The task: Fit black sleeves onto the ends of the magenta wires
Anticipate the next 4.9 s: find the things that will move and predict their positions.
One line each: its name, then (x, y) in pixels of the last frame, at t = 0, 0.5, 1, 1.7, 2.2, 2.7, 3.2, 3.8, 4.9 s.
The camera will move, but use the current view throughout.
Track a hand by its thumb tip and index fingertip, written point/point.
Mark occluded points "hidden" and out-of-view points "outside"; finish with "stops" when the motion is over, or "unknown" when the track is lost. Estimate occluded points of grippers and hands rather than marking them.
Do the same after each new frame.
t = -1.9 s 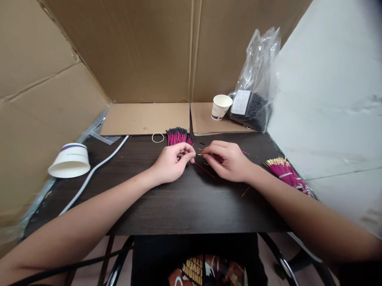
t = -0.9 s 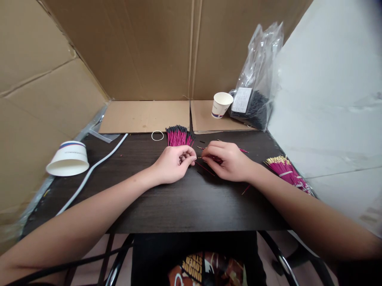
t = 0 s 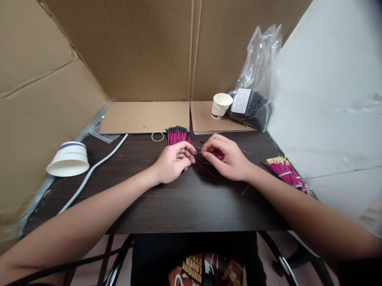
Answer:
magenta wire with gold terminal: (200, 153) (201, 153) (190, 145) (181, 144) hidden hidden hidden hidden hidden
small black sleeve: (196, 153) (203, 145) (192, 137) hidden hidden hidden hidden hidden hidden
small black sleeve: hidden hidden (200, 173) (200, 173) (200, 173) (200, 173) (200, 173) (196, 153) (199, 157)
left hand: (192, 163)/(195, 155) (203, 165)/(201, 166) (191, 151)/(187, 158) (178, 144)/(173, 151) (182, 148)/(178, 151) (195, 164)/(196, 165) (198, 173)/(199, 175) (197, 156)/(195, 155) (200, 159)/(196, 157)
right hand: (205, 153)/(204, 156) (200, 152)/(202, 155) (207, 152)/(205, 149) (215, 152)/(217, 151) (215, 150)/(217, 153) (214, 149)/(214, 151) (211, 150)/(212, 152) (210, 151)/(207, 154) (207, 157)/(204, 161)

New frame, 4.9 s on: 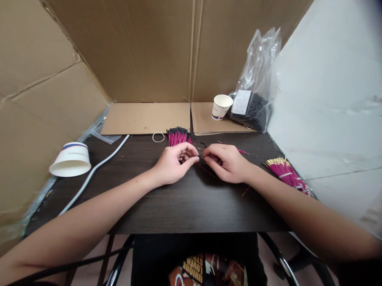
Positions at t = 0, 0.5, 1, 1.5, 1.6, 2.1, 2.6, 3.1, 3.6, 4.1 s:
magenta wire with gold terminal: (203, 157) (202, 157) (202, 154) (196, 148) (189, 147) (180, 145) hidden hidden hidden hidden
magenta wire with gold terminal: (205, 169) (205, 169) (205, 169) (205, 169) (205, 169) (205, 169) (205, 169) (205, 169) (205, 169) (202, 160)
small black sleeve: (199, 158) (199, 157) (204, 146) (198, 141) hidden hidden hidden hidden hidden hidden
left hand: (200, 160)/(197, 158) (200, 161)/(197, 155) (202, 164)/(200, 162) (196, 156)/(194, 160) (189, 149)/(186, 154) (177, 144)/(175, 148) (178, 146)/(176, 149) (185, 151)/(184, 155) (196, 155)/(193, 157) (199, 157)/(199, 156)
right hand: (208, 158)/(205, 162) (206, 158)/(204, 161) (202, 152)/(203, 157) (203, 152)/(201, 151) (207, 151)/(205, 150) (211, 150)/(207, 147) (209, 150)/(204, 149) (210, 152)/(209, 154) (209, 150)/(208, 153) (202, 159)/(202, 159)

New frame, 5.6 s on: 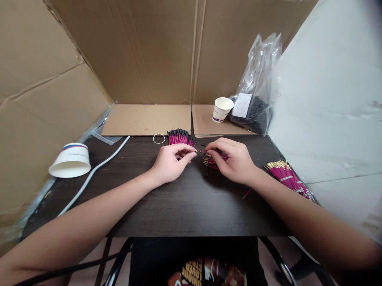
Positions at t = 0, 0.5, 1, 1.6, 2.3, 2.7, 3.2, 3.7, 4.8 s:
magenta wire with gold terminal: (204, 153) (204, 156) (203, 156) (202, 156) (204, 154) (185, 141) hidden hidden hidden
small black sleeve: (197, 152) (199, 156) (199, 157) (199, 156) (208, 147) (185, 129) hidden hidden hidden
left hand: (196, 155)/(196, 153) (198, 159)/(199, 158) (199, 160)/(199, 159) (199, 160)/(198, 158) (204, 167)/(205, 166) (186, 149)/(182, 157) (182, 149)/(176, 155) (190, 149)/(189, 148) (199, 159)/(198, 162)
right hand: (210, 150)/(206, 153) (210, 154)/(203, 156) (210, 155)/(202, 157) (208, 157)/(201, 158) (203, 157)/(203, 160) (214, 152)/(212, 149) (206, 147)/(203, 146) (209, 146)/(207, 150) (215, 165)/(217, 165)

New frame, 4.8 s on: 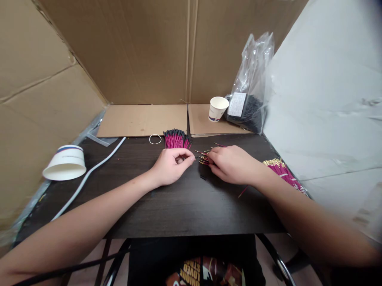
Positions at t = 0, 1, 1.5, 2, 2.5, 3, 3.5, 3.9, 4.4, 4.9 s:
magenta wire with gold terminal: hidden hidden hidden hidden (205, 151) (202, 153) (200, 156) (199, 157) (199, 155) (200, 154)
small black sleeve: hidden hidden hidden hidden hidden (194, 154) (194, 156) (195, 157) (199, 145) (202, 146)
left hand: (195, 159)/(194, 161) (194, 156)/(193, 161) (194, 157)/(193, 162) (194, 157)/(193, 162) (193, 155)/(193, 160) (193, 153)/(191, 160) (193, 155)/(193, 161) (194, 157)/(194, 163) (200, 167)/(199, 164) (199, 167)/(198, 170)
right hand: (211, 164)/(214, 164) (209, 160)/(209, 162) (207, 162)/(210, 163) (208, 161)/(211, 162) (209, 153)/(207, 156) (210, 152)/(207, 155) (208, 156)/(203, 160) (206, 157)/(202, 161) (199, 156)/(206, 146) (199, 153)/(206, 145)

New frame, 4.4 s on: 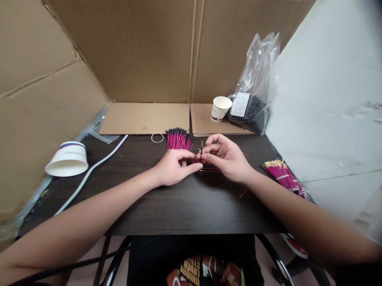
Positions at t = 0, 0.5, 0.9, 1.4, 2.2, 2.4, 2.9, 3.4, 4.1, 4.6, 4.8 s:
magenta wire with gold terminal: (201, 154) (202, 153) (202, 155) (202, 154) (203, 152) (204, 151) (214, 146) (206, 152) (212, 143) (206, 145) (205, 145)
left hand: (202, 166)/(201, 163) (201, 166)/(200, 169) (201, 166)/(200, 172) (201, 166)/(200, 172) (200, 166)/(198, 172) (200, 166)/(197, 172) (199, 166)/(199, 163) (201, 161)/(200, 166) (203, 177)/(209, 174) (202, 176)/(204, 177) (202, 175)/(203, 176)
right hand: (202, 155)/(208, 146) (202, 152)/(209, 145) (203, 151)/(209, 145) (206, 146)/(211, 140) (199, 163)/(203, 144) (200, 160)/(203, 143) (209, 143)/(214, 145) (203, 156)/(205, 153) (208, 143)/(206, 147) (209, 146)/(202, 147) (208, 147)/(202, 149)

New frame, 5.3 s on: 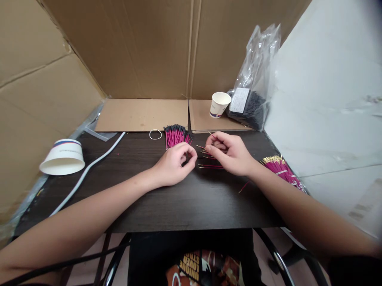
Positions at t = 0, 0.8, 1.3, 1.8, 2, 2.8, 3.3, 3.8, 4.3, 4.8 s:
magenta wire with gold terminal: (213, 138) (207, 142) (206, 148) (205, 148) (206, 148) (205, 153) (203, 154) (202, 154) (202, 150) (205, 149)
small black sleeve: hidden hidden (197, 149) (197, 149) (197, 150) (199, 156) (199, 158) (198, 156) (194, 151) (202, 139)
left hand: (195, 159)/(194, 161) (199, 154)/(197, 157) (195, 150)/(194, 154) (196, 152)/(194, 154) (197, 152)/(195, 155) (196, 158)/(195, 161) (197, 160)/(196, 163) (196, 159)/(195, 162) (195, 156)/(194, 153) (196, 157)/(195, 156)
right hand: (205, 147)/(209, 151) (200, 154)/(202, 155) (208, 148)/(211, 152) (209, 147)/(211, 151) (209, 148)/(211, 151) (208, 155)/(208, 157) (206, 157)/(206, 159) (205, 156)/(206, 158) (207, 148)/(206, 152) (204, 146)/(205, 150)

